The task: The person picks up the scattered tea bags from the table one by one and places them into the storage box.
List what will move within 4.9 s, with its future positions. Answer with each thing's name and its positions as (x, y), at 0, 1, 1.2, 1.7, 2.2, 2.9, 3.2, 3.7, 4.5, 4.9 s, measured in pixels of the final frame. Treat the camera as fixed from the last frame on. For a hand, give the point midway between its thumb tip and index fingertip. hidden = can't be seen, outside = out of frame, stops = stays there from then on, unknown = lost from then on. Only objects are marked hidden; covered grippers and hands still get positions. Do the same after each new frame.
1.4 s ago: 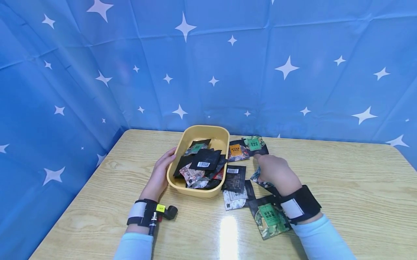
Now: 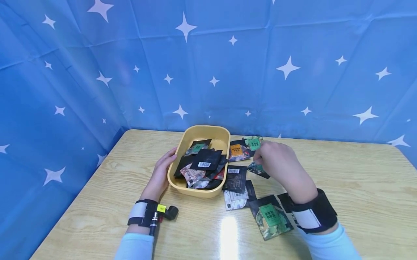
teal patterned tea bag with black back: (259, 169) (214, 170) (204, 164) stops
red tea bag with black back: (235, 178) (235, 178) (235, 178) (235, 178) (235, 178) (235, 178) (235, 178) (234, 179) (238, 168) (239, 163)
right hand: (255, 160) (216, 159) (210, 169) (206, 178) (216, 172) (243, 177) (240, 181) (235, 180) (245, 169) (247, 158)

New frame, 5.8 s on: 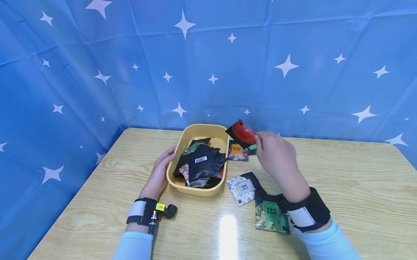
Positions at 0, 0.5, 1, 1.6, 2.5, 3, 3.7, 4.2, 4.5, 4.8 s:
red tea bag with black back: (242, 134) (219, 141) (202, 157) stops
green leafy tea bag with black back: (272, 213) (272, 213) (272, 213) (272, 213) (262, 213) (260, 212) (268, 202) (272, 173) (263, 164) (249, 147)
right hand: (254, 138) (230, 145) (215, 162) (216, 162) (247, 204) (250, 207) (257, 185) (269, 172) (264, 159) (252, 144)

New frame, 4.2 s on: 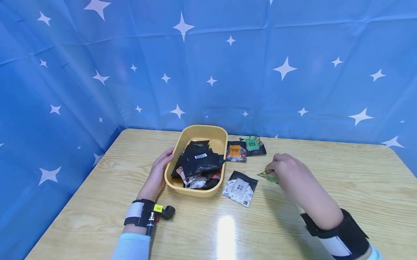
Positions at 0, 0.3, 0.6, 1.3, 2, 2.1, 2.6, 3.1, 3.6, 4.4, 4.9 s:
green leafy tea bag with black back: (269, 176) (261, 166) (247, 149) (211, 160) (208, 144) stops
white and black tea bag: (240, 188) (240, 188) (240, 188) (240, 188) (240, 188) (240, 188) (240, 188) (240, 188) (236, 189) (241, 165) (239, 144)
right hand: (267, 174) (262, 161) (250, 145) (215, 152) (227, 145) (232, 144) (250, 149) (242, 169) (237, 182) (243, 165) (243, 150)

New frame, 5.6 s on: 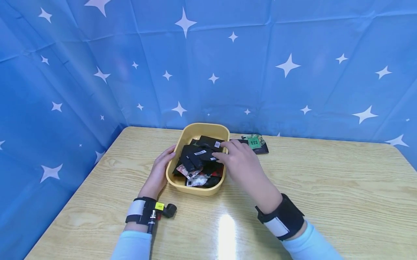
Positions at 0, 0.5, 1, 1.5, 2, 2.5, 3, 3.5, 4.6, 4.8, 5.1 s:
white and black tea bag: (210, 155) (208, 156) (212, 147) (212, 147) (212, 147) (212, 147) (212, 147) (212, 147) (212, 147) hidden hidden
floral tea bag with green label: (256, 144) (256, 144) (256, 144) (256, 144) (256, 144) (249, 146) (254, 148) (259, 145) (215, 139) (205, 142) (200, 149)
right hand: (217, 156) (209, 161) (236, 145) (253, 145) (256, 150) (248, 150) (250, 148) (260, 143) (226, 140) (215, 145) (203, 152)

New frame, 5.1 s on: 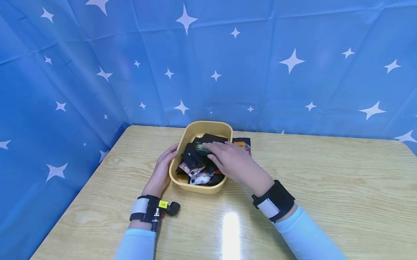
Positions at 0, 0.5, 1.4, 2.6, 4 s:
floral tea bag with green label: (203, 147) (213, 143) stops
right hand: (206, 151) (213, 146) (239, 146) (245, 153) unknown

